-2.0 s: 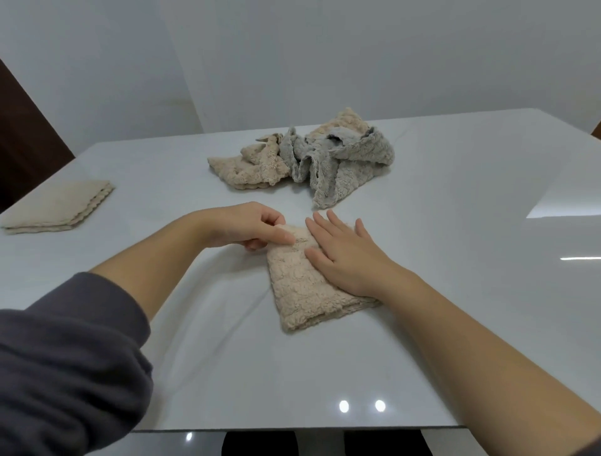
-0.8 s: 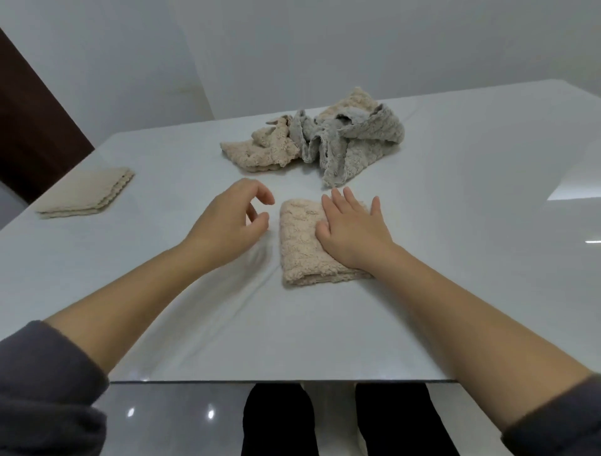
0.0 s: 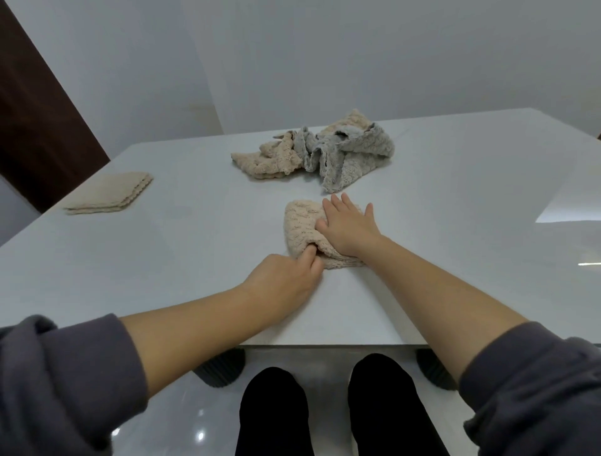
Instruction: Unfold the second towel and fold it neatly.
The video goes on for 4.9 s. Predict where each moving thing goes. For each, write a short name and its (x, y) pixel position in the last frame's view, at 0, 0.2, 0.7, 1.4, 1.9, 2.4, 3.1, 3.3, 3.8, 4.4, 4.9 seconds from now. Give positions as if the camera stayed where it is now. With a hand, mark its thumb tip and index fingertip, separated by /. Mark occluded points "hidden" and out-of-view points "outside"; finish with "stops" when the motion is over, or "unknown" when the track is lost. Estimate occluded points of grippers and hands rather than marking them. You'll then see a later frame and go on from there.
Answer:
left hand: (287, 276)/(293, 271) (296, 261)/(298, 259) (286, 264)/(287, 249) (284, 260)/(269, 255) (279, 271)/(278, 255) (293, 273)/(275, 264) (273, 258)/(287, 257) (274, 263)/(278, 266) (307, 216)/(305, 193) (307, 219)/(306, 194) (308, 231)/(306, 207)
right hand: (322, 218)/(327, 198) (322, 217)/(327, 198) (322, 217)/(327, 198) (323, 216)/(327, 198) (321, 217)/(329, 197) (321, 217)/(329, 197) (322, 217)/(330, 198) (322, 217)/(329, 197) (321, 218)/(328, 198) (318, 217)/(318, 191) (320, 232)/(325, 206)

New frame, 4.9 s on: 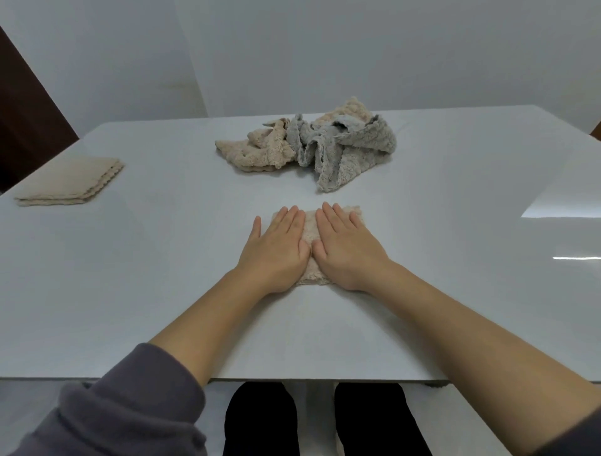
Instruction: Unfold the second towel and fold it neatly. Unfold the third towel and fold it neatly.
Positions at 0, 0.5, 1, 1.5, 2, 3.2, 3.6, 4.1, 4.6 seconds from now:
beige textured towel: (316, 246) (316, 246) (286, 215) (182, 158) (206, 114) (215, 126) stops
beige textured towel: (256, 150) (256, 150) (256, 150) (256, 150) (256, 150) (245, 154) (262, 169) (255, 232) (292, 261)
left hand: (302, 237)/(299, 208) (293, 221)/(273, 204) (255, 194)/(257, 194) (152, 152)/(162, 157) (186, 115)/(178, 106) (243, 172)/(250, 172) (219, 175)/(233, 168) (255, 261)/(265, 247) (303, 256)/(298, 228)
right hand: (315, 238)/(321, 207) (320, 236)/(340, 205) (314, 189)/(343, 177) (203, 154)/(207, 157) (226, 115)/(225, 113) (268, 163)/(267, 168) (294, 175)/(291, 179) (300, 227)/(284, 233) (326, 208)/(323, 214)

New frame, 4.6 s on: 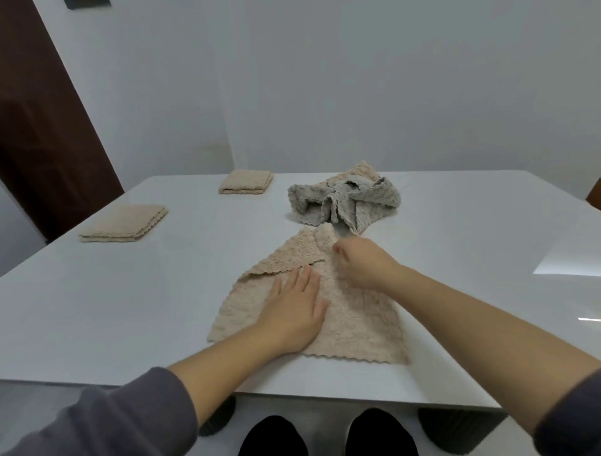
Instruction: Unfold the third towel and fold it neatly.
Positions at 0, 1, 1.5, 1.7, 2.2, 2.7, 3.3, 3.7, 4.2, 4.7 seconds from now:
beige textured towel: (312, 298) (326, 298) (328, 305) stops
left hand: (323, 293)/(318, 269) (289, 248)/(277, 227) (314, 269)/(301, 246) (320, 276)/(314, 248) (288, 286)/(274, 260) (317, 306)/(307, 273) (299, 314)/(287, 281) (275, 307)/(254, 275) (312, 282)/(304, 258) (340, 266)/(332, 241)
right hand: (342, 252)/(339, 258) (334, 257)/(343, 236) (329, 265)/(334, 243) (334, 268)/(334, 244) (359, 286)/(364, 260) (337, 306)/(343, 274) (357, 318)/(364, 283) (389, 311)/(392, 280) (335, 286)/(334, 260) (361, 284)/(369, 259)

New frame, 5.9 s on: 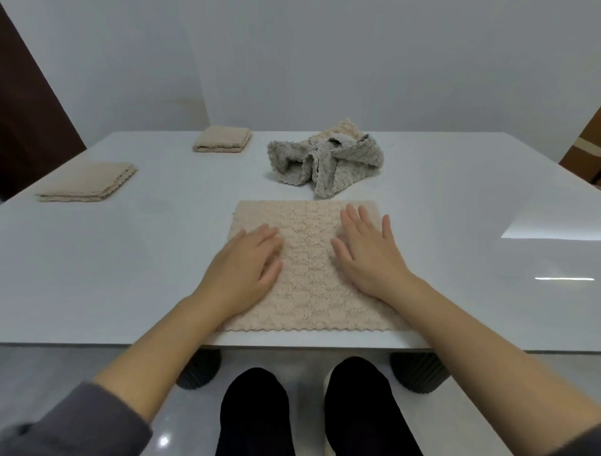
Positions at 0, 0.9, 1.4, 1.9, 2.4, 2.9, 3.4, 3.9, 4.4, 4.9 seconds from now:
beige textured towel: (308, 260) (304, 276) (305, 264) (305, 239) stops
left hand: (281, 255)/(283, 232) (251, 343)/(268, 298) (226, 282)/(230, 291) (235, 219)/(239, 229) (240, 206)/(237, 217) (239, 201)/(233, 215) (292, 210)/(292, 187) (252, 201)/(253, 193) (241, 205)/(243, 199) (236, 203)/(238, 189)
right hand: (335, 236)/(345, 208) (344, 359)/(325, 295) (383, 297)/(382, 299) (366, 210)/(373, 223) (366, 206)/(363, 210) (367, 204)/(367, 208) (320, 216)/(320, 192) (357, 204)/(356, 193) (365, 203)/(362, 205) (368, 203)/(367, 197)

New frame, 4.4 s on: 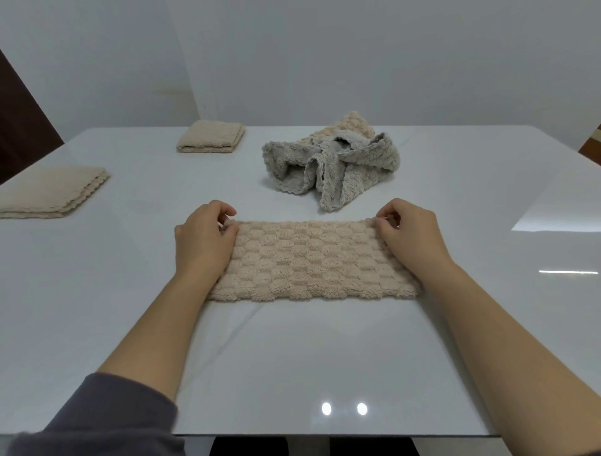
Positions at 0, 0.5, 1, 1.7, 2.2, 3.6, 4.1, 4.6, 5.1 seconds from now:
beige textured towel: (309, 260) (308, 258) (307, 259) (307, 259) (307, 259) (307, 259) (306, 260) (309, 254) (343, 246)
left hand: (232, 222)/(234, 215) (225, 220)/(227, 203) (214, 219)/(216, 188) (294, 250)/(284, 218) (280, 244)/(272, 217) (266, 247)/(255, 218) (217, 225)/(204, 219) (237, 214)/(242, 213) (312, 230)/(310, 201)
right hand: (383, 218)/(379, 221) (385, 217)/(383, 209) (389, 219)/(386, 204) (343, 239)/(350, 214) (324, 245)/(323, 219) (332, 242)/(334, 216) (316, 242)/(319, 213) (318, 231)/(314, 205) (351, 219)/(331, 220)

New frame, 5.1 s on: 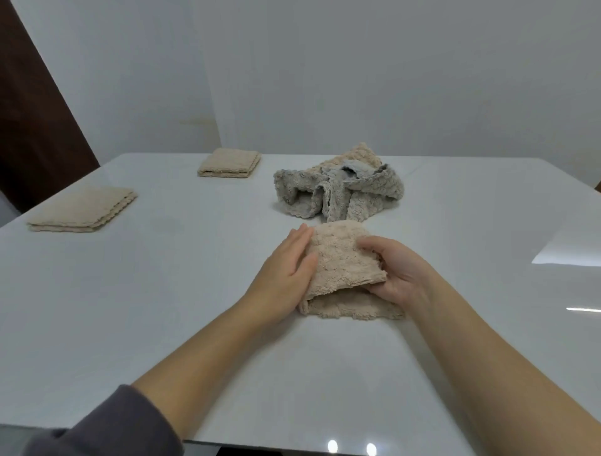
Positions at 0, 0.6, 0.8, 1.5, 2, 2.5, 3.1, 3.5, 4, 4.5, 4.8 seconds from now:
beige textured towel: (344, 268) (358, 274) (362, 275) (351, 279) (355, 296) (348, 296) (351, 293) (346, 293) (337, 279) stops
left hand: (314, 252)/(313, 225) (337, 277)/(333, 243) (341, 277)/(337, 240) (321, 246)/(334, 232) (325, 256)/(321, 255) (322, 264)/(329, 273) (316, 263)/(328, 264) (322, 271)/(314, 267) (309, 235)/(308, 231) (297, 315)/(319, 300) (290, 319)/(294, 321)
right hand: (352, 243)/(333, 243) (390, 274)/(375, 259) (393, 272)/(381, 254) (356, 254)/(349, 236) (356, 265)/(328, 241) (352, 268)/(324, 244) (346, 266)/(326, 242) (347, 266)/(331, 242) (342, 253)/(346, 231) stops

